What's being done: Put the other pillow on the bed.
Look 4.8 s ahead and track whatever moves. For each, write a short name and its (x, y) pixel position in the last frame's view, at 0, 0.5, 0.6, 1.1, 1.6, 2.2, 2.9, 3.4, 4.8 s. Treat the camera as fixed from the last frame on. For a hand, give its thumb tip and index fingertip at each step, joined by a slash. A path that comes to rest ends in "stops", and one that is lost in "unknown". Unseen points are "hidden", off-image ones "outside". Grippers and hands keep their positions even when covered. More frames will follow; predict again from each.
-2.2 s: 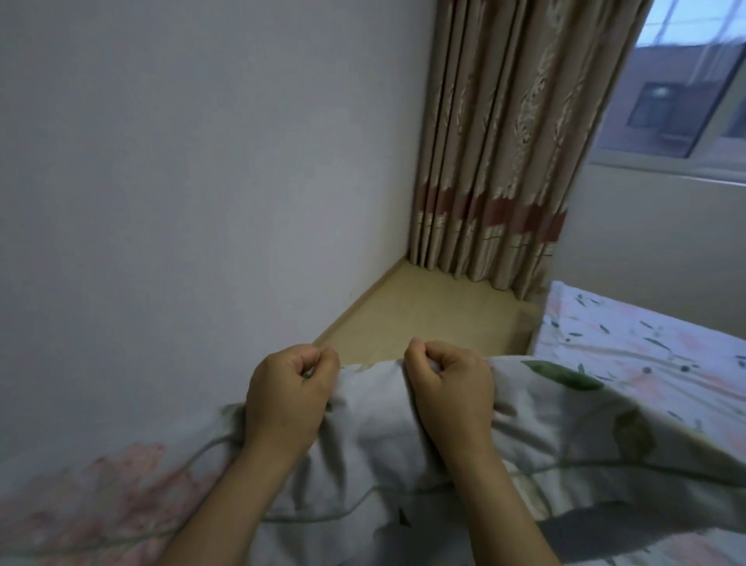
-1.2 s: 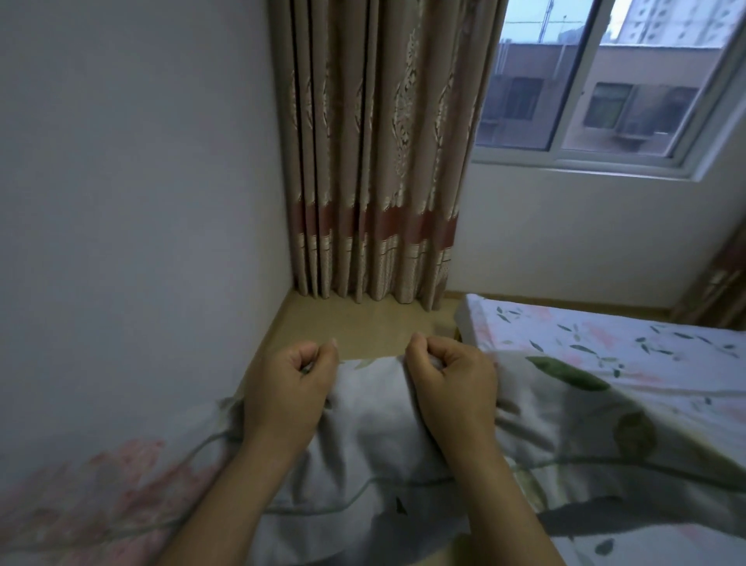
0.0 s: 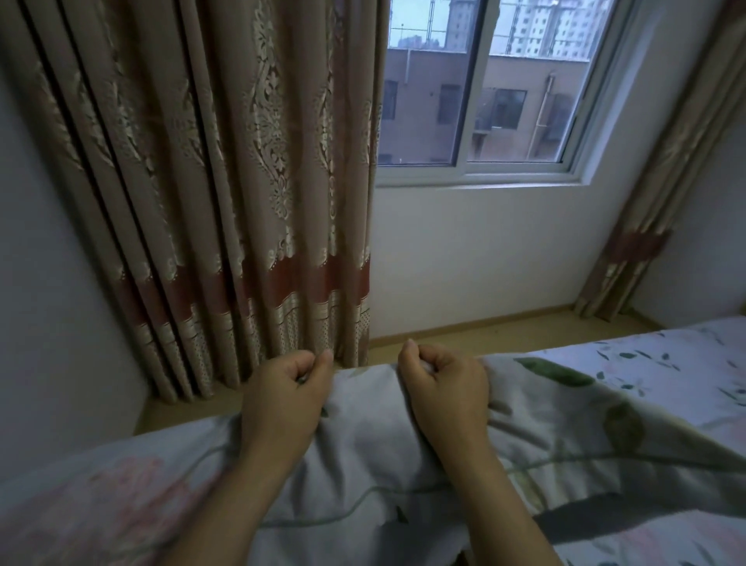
white floral pillow: (373, 469) (363, 306) (370, 287) (385, 235) (388, 202) (438, 189) (498, 181) (554, 189) (696, 196)
left hand: (324, 350)/(299, 394) (347, 243)/(329, 261) (355, 231)/(337, 246) (377, 198)/(364, 207) (390, 177)/(379, 184) (444, 169)/(434, 174) (514, 168)/(502, 170) (572, 174)/(559, 176) (716, 185)/(701, 186)
right hand: (410, 341)/(428, 388) (397, 248)/(404, 268) (401, 236)/(408, 252) (411, 201)/(415, 212) (416, 180)/(416, 188) (465, 170)/(462, 179) (528, 167)/(521, 173) (589, 174)/(582, 184) (736, 185)/(724, 190)

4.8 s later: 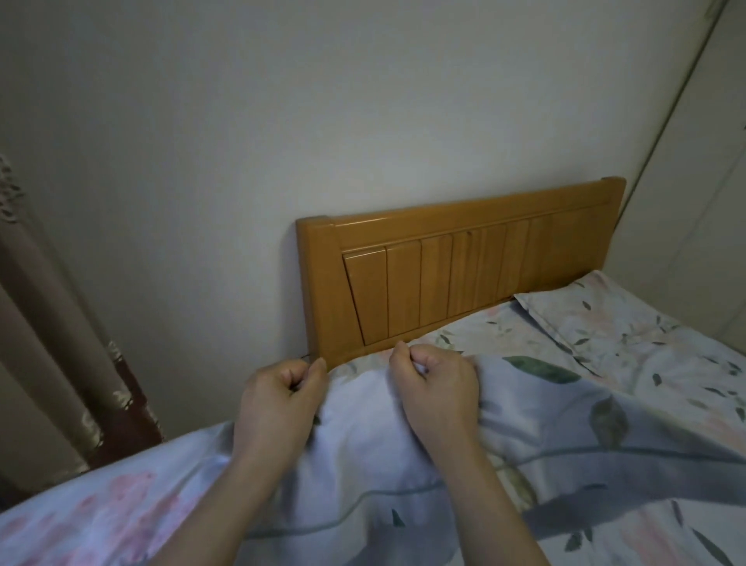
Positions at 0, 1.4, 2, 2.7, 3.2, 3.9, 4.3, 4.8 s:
white floral pillow: (367, 469) (407, 281) (435, 304) (442, 361) (422, 382) (412, 405) (410, 391) (420, 341)
left hand: (318, 360)/(299, 404) (422, 244)/(405, 256) (461, 282)/(442, 278) (440, 362)/(425, 354) (401, 386)/(392, 382) (386, 402)/(371, 411) (391, 386)/(378, 391) (416, 314)/(409, 311)
right hand: (400, 343)/(419, 391) (457, 253)/(454, 266) (487, 294)/(478, 301) (446, 378)/(441, 382) (425, 410)/(420, 415) (431, 398)/(465, 410) (436, 385)/(444, 399) (453, 346)/(455, 355)

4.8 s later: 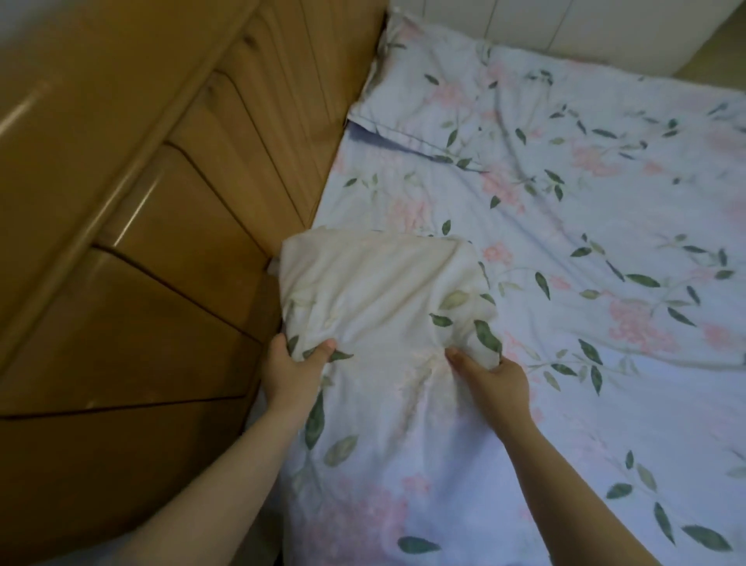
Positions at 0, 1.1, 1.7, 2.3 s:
white floral pillow: (390, 385) (354, 361) (352, 340) (359, 331)
left hand: (332, 337)/(304, 329) (305, 361)/(285, 353) (291, 290)/(294, 295) (322, 336)/(310, 323)
right hand: (450, 350)/(466, 363) (394, 373)/(427, 372) (410, 300)/(429, 292) (380, 346)/(407, 332)

